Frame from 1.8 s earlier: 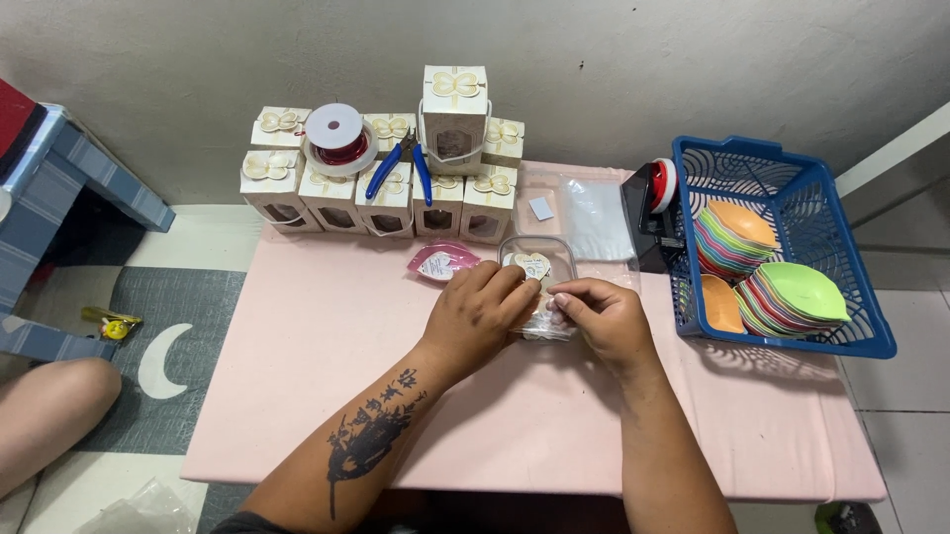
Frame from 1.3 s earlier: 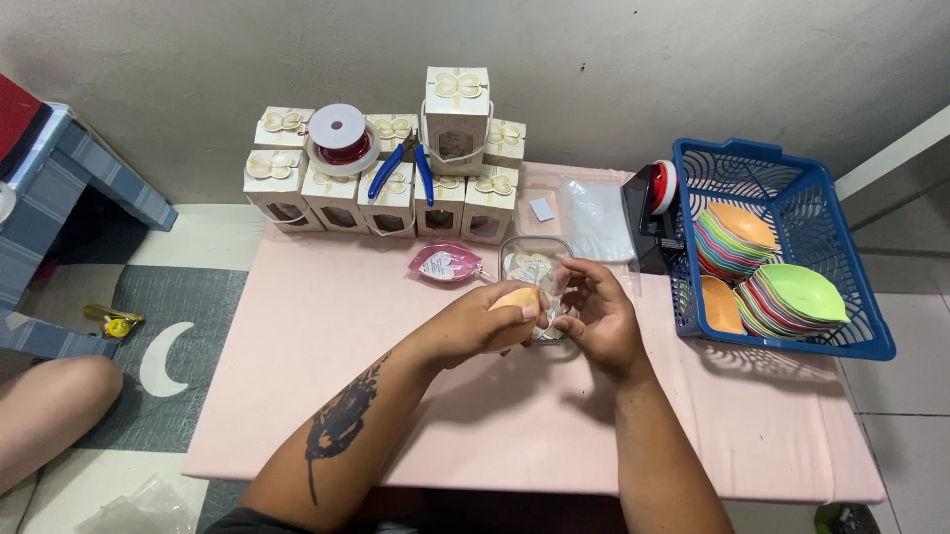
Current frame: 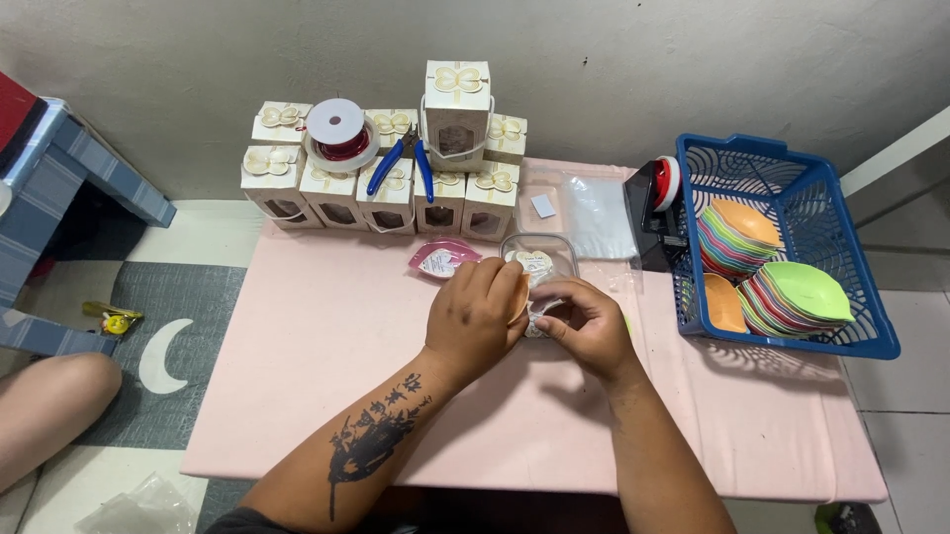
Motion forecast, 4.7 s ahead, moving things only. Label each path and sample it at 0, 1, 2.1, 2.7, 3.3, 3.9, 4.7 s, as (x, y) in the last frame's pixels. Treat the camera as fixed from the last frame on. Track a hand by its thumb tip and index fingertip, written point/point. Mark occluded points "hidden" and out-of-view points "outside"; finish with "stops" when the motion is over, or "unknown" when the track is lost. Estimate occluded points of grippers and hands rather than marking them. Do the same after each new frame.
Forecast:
orange leaf-shaped dish in clear plastic bag: (518, 301) (522, 307) (517, 321) (519, 319) (517, 301) (524, 307) (522, 309)
left hand: (525, 303)/(516, 269) (534, 317)/(531, 279) (529, 338)/(535, 307) (539, 330)/(544, 306) (531, 307)/(526, 271) stops
right hand: (532, 320)/(533, 291) (544, 299)/(547, 294) (548, 314)/(538, 326) (548, 314)/(541, 326) (559, 309)/(564, 280) (548, 308)/(559, 301) (566, 293)/(572, 289)

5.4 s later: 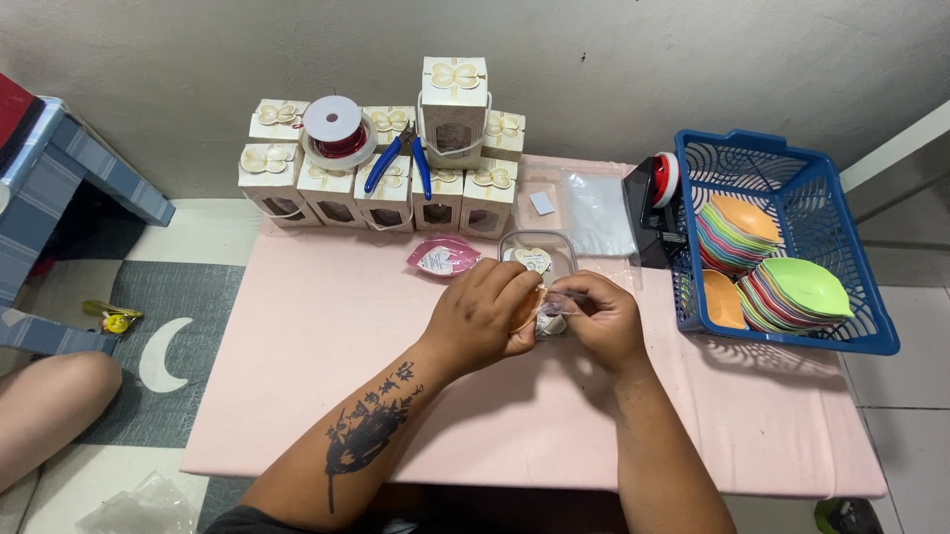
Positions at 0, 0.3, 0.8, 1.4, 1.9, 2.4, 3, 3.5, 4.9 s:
right hand: (552, 298)/(553, 288) (560, 290)/(555, 283) (573, 299)/(550, 273) (580, 289)/(584, 266) (554, 304)/(561, 277) (553, 298)/(561, 284) (569, 286)/(567, 280) (554, 304)/(551, 279) (554, 304)/(554, 291)

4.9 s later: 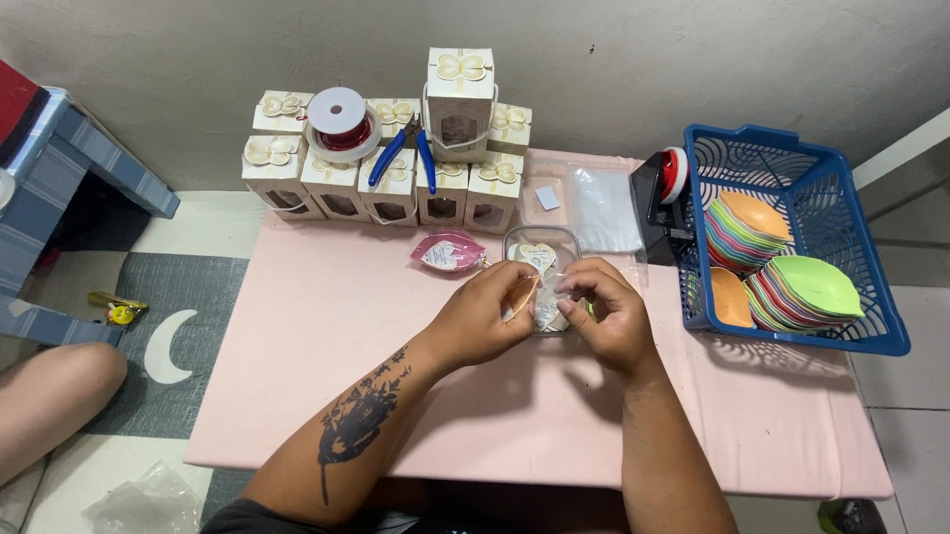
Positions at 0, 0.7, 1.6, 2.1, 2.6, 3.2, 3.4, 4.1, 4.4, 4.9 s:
left hand: (534, 310)/(535, 280) (533, 317)/(539, 285) (533, 314)/(545, 301) (535, 307)/(545, 297) (532, 311)/(534, 287) (534, 307)/(533, 279) (530, 306)/(527, 280) (537, 318)/(525, 288) (531, 313)/(522, 290) (529, 312)/(519, 296)
right hand: (559, 300)/(559, 287) (553, 302)/(552, 296) (557, 309)/(574, 309) (562, 303)/(548, 318) (588, 301)/(577, 261) (550, 296)/(551, 288) (556, 297)/(552, 279) (549, 291)/(557, 286) (549, 295)/(557, 275) (552, 299)/(544, 296)

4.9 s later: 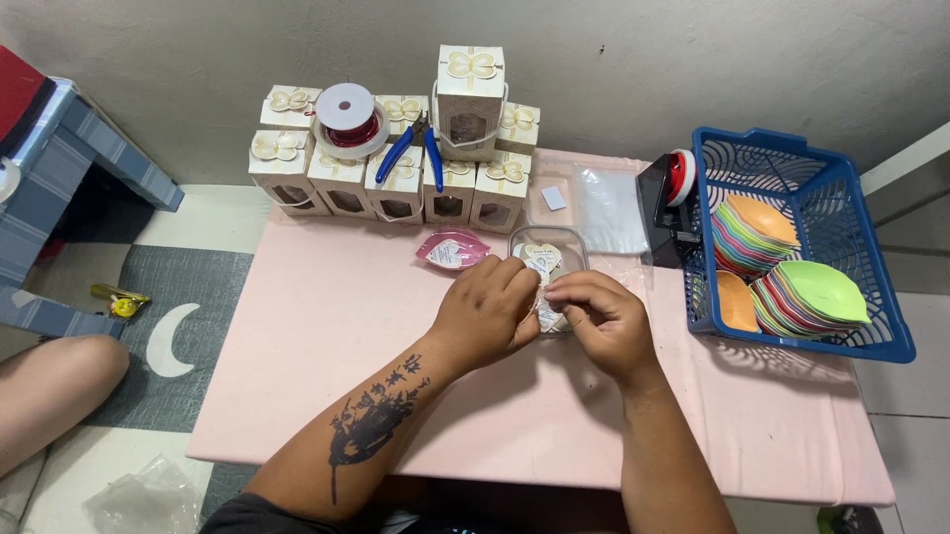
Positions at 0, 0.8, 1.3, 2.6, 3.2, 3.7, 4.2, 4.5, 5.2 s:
orange leaf-shaped dish in clear plastic bag: (527, 309) (527, 306) (526, 306) (523, 310) (526, 308) (527, 308) (525, 308) (524, 305) (519, 291)
left hand: (534, 312)/(524, 296) (539, 309)/(529, 288) (541, 312)/(541, 279) (544, 290)/(543, 284) (541, 287)/(536, 285) (542, 284)/(539, 281) (541, 319)/(549, 281) (547, 324)/(545, 281) (547, 310)/(549, 281)

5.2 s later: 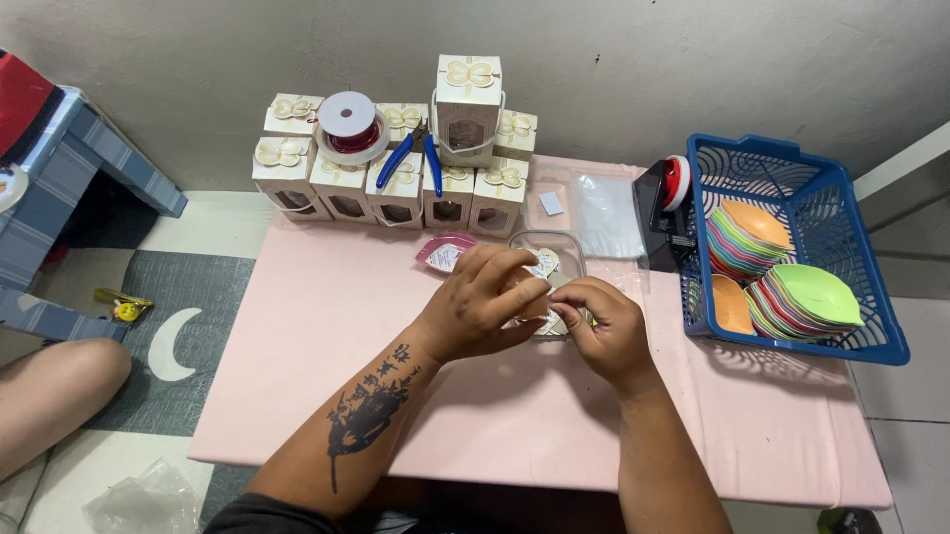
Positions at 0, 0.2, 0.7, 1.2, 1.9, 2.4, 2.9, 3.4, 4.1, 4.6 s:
orange leaf-shaped dish in clear plastic bag: (517, 294) (518, 297) (520, 285) (529, 269) (510, 322) (502, 340) (507, 341) (507, 350) (491, 362) (485, 367)
left hand: (544, 313)/(546, 284) (542, 301)/(542, 275) (533, 284)/(539, 290) (537, 288)/(542, 292) (533, 335)/(536, 297) (535, 326)/(531, 320) (532, 316)/(537, 313) (533, 323)/(538, 322) (532, 331)/(536, 336) (527, 338)/(533, 342)
right hand: (553, 300)/(549, 295) (556, 297)/(553, 297) (551, 293)/(548, 285) (558, 289)/(556, 287) (538, 314)/(531, 316) (538, 313)/(533, 312) (542, 303)/(542, 300) (548, 295)/(552, 307) (536, 334)/(533, 302) (537, 334)/(537, 339)

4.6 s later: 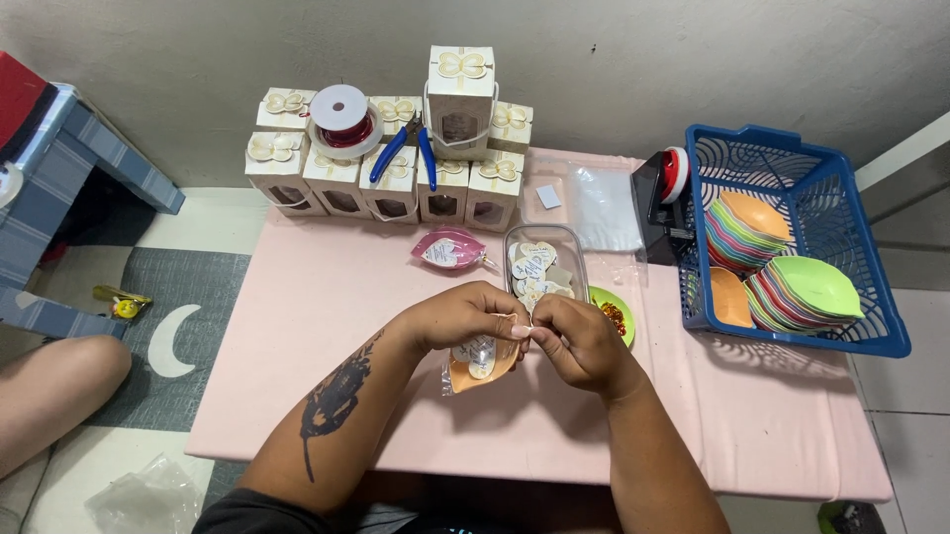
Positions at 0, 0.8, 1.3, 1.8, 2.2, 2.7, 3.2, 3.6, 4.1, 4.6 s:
orange leaf-shaped dish in clear plastic bag: (481, 360) (502, 348) (490, 352) (490, 347) (491, 348) (495, 350) (499, 353) (503, 355) (495, 353) hidden
left hand: (524, 332)/(529, 335) (536, 319)/(540, 320) (529, 313)/(533, 324) (530, 310)/(531, 317) (527, 324)/(534, 318) (528, 322)/(531, 320) (540, 325)/(541, 323) (536, 318)/(541, 325) stops
right hand: (532, 327)/(533, 332) (550, 300)/(554, 328) (532, 332)/(542, 295) (534, 310)/(533, 307) (538, 313)/(541, 314) (544, 307)/(548, 328) (551, 290)/(566, 332) (559, 312)/(543, 286) (541, 314)/(538, 303) (544, 311)/(546, 317)

